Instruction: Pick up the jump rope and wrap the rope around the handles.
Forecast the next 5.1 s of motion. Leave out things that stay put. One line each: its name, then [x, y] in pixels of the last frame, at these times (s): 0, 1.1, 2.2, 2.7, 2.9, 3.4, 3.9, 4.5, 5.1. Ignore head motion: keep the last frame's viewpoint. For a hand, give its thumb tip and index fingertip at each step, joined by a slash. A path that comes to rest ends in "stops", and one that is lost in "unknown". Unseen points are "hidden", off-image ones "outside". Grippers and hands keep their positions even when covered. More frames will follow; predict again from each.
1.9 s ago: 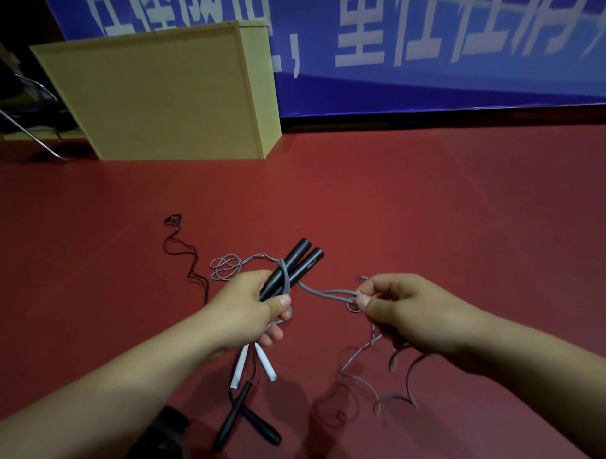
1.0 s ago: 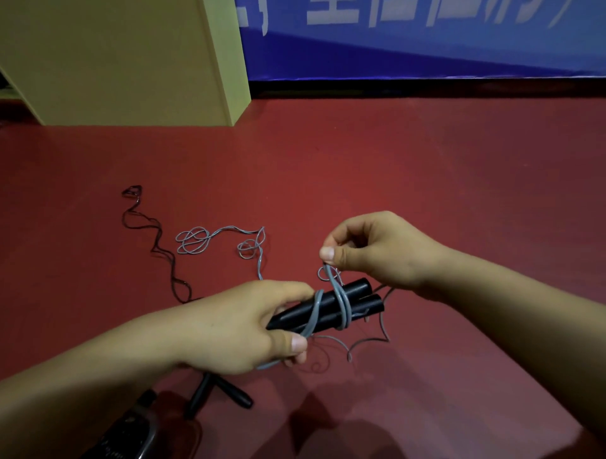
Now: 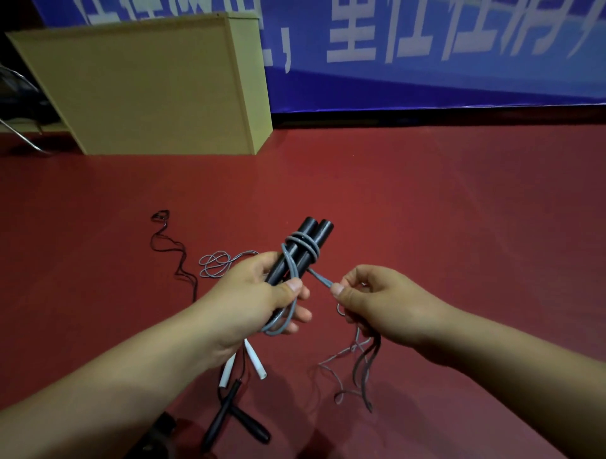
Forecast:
gray jump rope with black handles: [294, 258] [291, 255] [312, 319] [343, 343] [340, 324] [303, 263] [299, 261] [293, 262] [317, 314]
left hand: [300, 281]/[309, 269] [285, 272]/[291, 268] [303, 332]/[296, 328] [337, 363]/[347, 358] [332, 349]/[354, 339] [304, 278]/[316, 271] [299, 277]/[307, 271] [285, 274]/[281, 272] [308, 326]/[298, 324]
right hand: [329, 285]/[337, 297] [313, 288]/[330, 308] [345, 291]/[347, 302] [342, 300]/[354, 294] [345, 307]/[350, 297] [329, 307]/[324, 306] [323, 307]/[332, 325] [312, 315]/[328, 331] [329, 293]/[334, 318]

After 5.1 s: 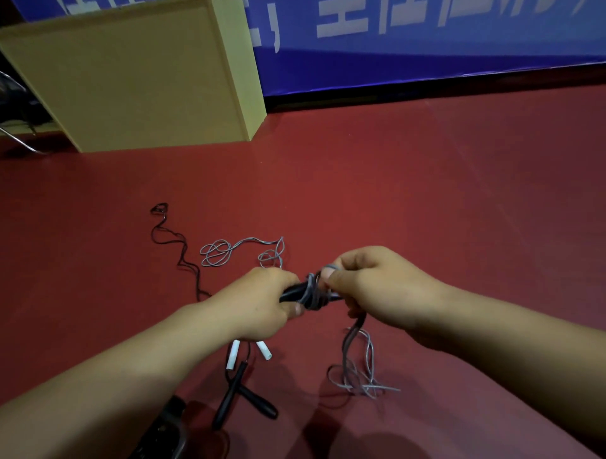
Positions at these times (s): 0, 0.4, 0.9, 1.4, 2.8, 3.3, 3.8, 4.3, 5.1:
gray jump rope with black handles: [309, 292] [344, 313] [347, 296] [303, 241] [330, 297] [342, 298] [357, 292] [327, 244] [295, 232]
left hand: [302, 305]/[292, 304] [328, 331]/[319, 324] [333, 320]/[345, 313] [296, 261]/[298, 264] [318, 309]/[298, 303] [328, 313]/[304, 313] [336, 314]/[313, 324] [321, 273]/[323, 278] [291, 245]/[279, 255]
right hand: [318, 270]/[324, 295] [334, 256]/[345, 274] [323, 264]/[328, 265] [304, 273]/[317, 292] [333, 249]/[339, 268] [334, 242]/[342, 255] [343, 252]/[348, 253] [325, 271]/[330, 290] [322, 277]/[338, 289]

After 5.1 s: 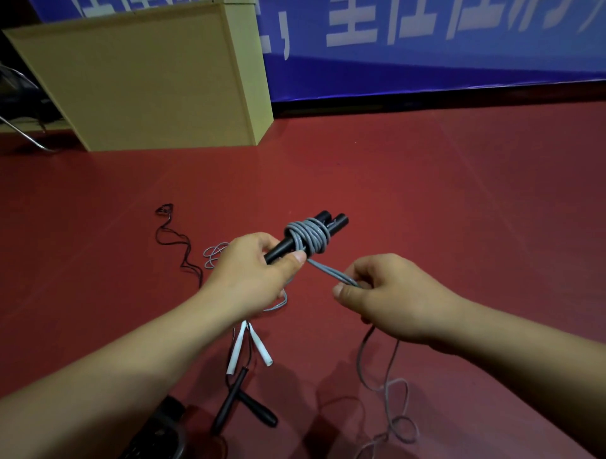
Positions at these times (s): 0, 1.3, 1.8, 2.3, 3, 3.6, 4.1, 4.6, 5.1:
gray jump rope with black handles: [306, 238] [355, 328] [358, 280] [330, 244] [297, 235] [309, 257] [342, 292] [355, 300] [347, 249]
left hand: [301, 250]/[288, 261] [339, 340]/[332, 334] [334, 306]/[331, 309] [322, 263]/[323, 261] [292, 248]/[292, 257] [300, 273]/[291, 272] [323, 310]/[319, 302] [329, 327]/[323, 316] [321, 273]/[339, 284]
right hand: [332, 284]/[347, 297] [357, 250]/[362, 262] [357, 239]/[367, 251] [354, 256]/[351, 273] [345, 263]/[356, 277] [351, 247]/[359, 260] [353, 257]/[353, 264] [361, 266]/[351, 260] [351, 264]/[336, 264]

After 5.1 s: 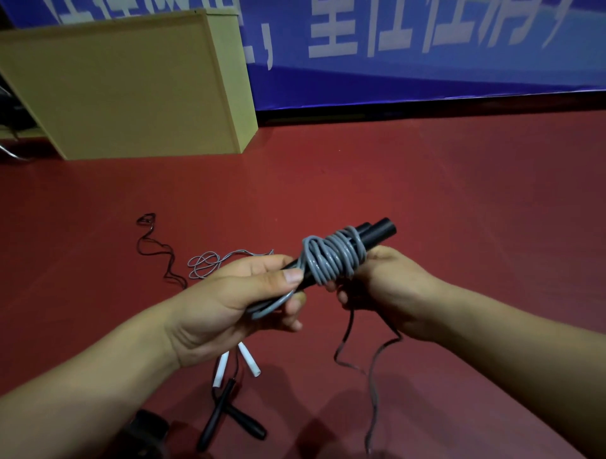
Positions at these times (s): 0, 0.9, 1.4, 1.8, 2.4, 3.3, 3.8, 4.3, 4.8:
gray jump rope with black handles: [330, 256] [307, 248] [296, 249] [285, 251] [304, 301] [359, 335] [368, 318] [312, 238] [282, 236]
left hand: [305, 280]/[323, 290] [299, 279]/[298, 272] [284, 275]/[280, 269] [274, 272]/[267, 265] [292, 321]/[294, 306] [330, 353]/[325, 339] [330, 344]/[332, 329] [301, 267]/[298, 275] [275, 256]/[265, 266]
right hand: [335, 270]/[321, 271] [296, 324]/[280, 308] [299, 332]/[285, 312] [300, 322]/[288, 322] [309, 298]/[314, 316] [330, 291]/[340, 293] [341, 278]/[342, 274] [313, 283]/[312, 303] [313, 309]/[310, 321]

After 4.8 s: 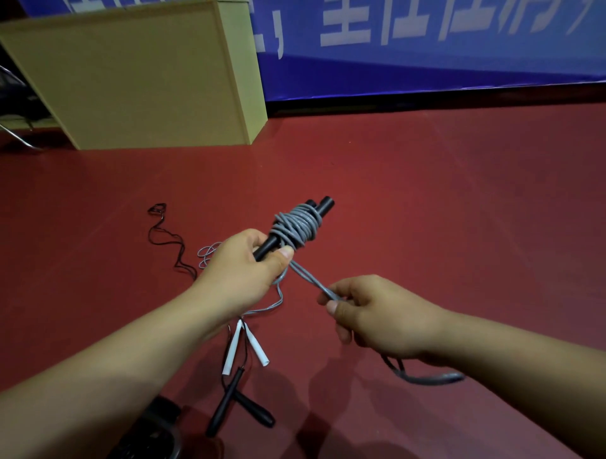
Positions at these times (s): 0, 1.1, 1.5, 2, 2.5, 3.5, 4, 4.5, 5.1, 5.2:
gray jump rope with black handles: [295, 227] [330, 307] [364, 342] [382, 348] [347, 241] [315, 243] [317, 260] [328, 335] [352, 343] [354, 325]
left hand: [288, 247]/[278, 257] [311, 316]/[300, 313] [337, 348]/[327, 336] [334, 354]/[333, 341] [320, 267]/[320, 274] [303, 258]/[282, 265] [304, 269]/[280, 274] [308, 331]/[294, 326] [317, 331]/[324, 325] [318, 321]/[323, 312]
right hand: [326, 301]/[323, 313] [335, 269]/[342, 300] [337, 265]/[360, 287] [343, 288]/[354, 300] [328, 278]/[328, 296] [312, 296]/[330, 310] [316, 285]/[345, 307] [322, 302]/[339, 315] [326, 285]/[341, 306] [331, 272]/[339, 295]

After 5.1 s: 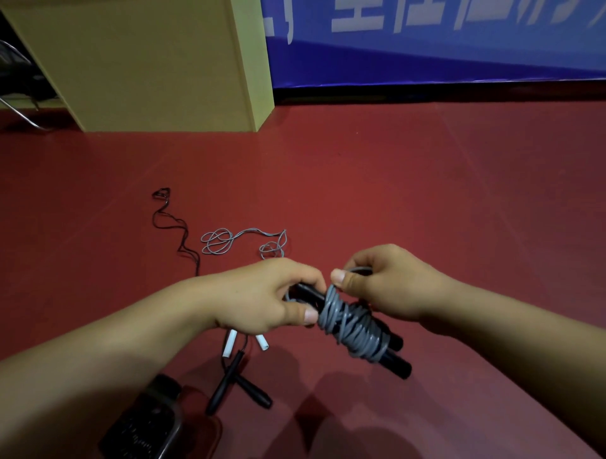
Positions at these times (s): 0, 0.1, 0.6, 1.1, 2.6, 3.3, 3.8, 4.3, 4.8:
gray jump rope with black handles: [352, 327] [356, 310] [363, 254] [312, 272] [312, 265] [309, 282] [313, 292] stops
left hand: [318, 315]/[326, 310] [320, 305]/[325, 297] [337, 253]/[335, 249] [319, 202]/[348, 239] [337, 212]/[351, 229] [339, 242]/[350, 259] [351, 264]/[357, 269] [343, 257]/[352, 266] [344, 260]/[355, 267]
right hand: [329, 270]/[343, 291] [334, 258]/[341, 281] [366, 206]/[359, 228] [319, 238]/[316, 253] [357, 202]/[353, 237] [357, 225]/[358, 217] [353, 218]/[339, 221] [348, 208]/[360, 239] [347, 212]/[340, 233]

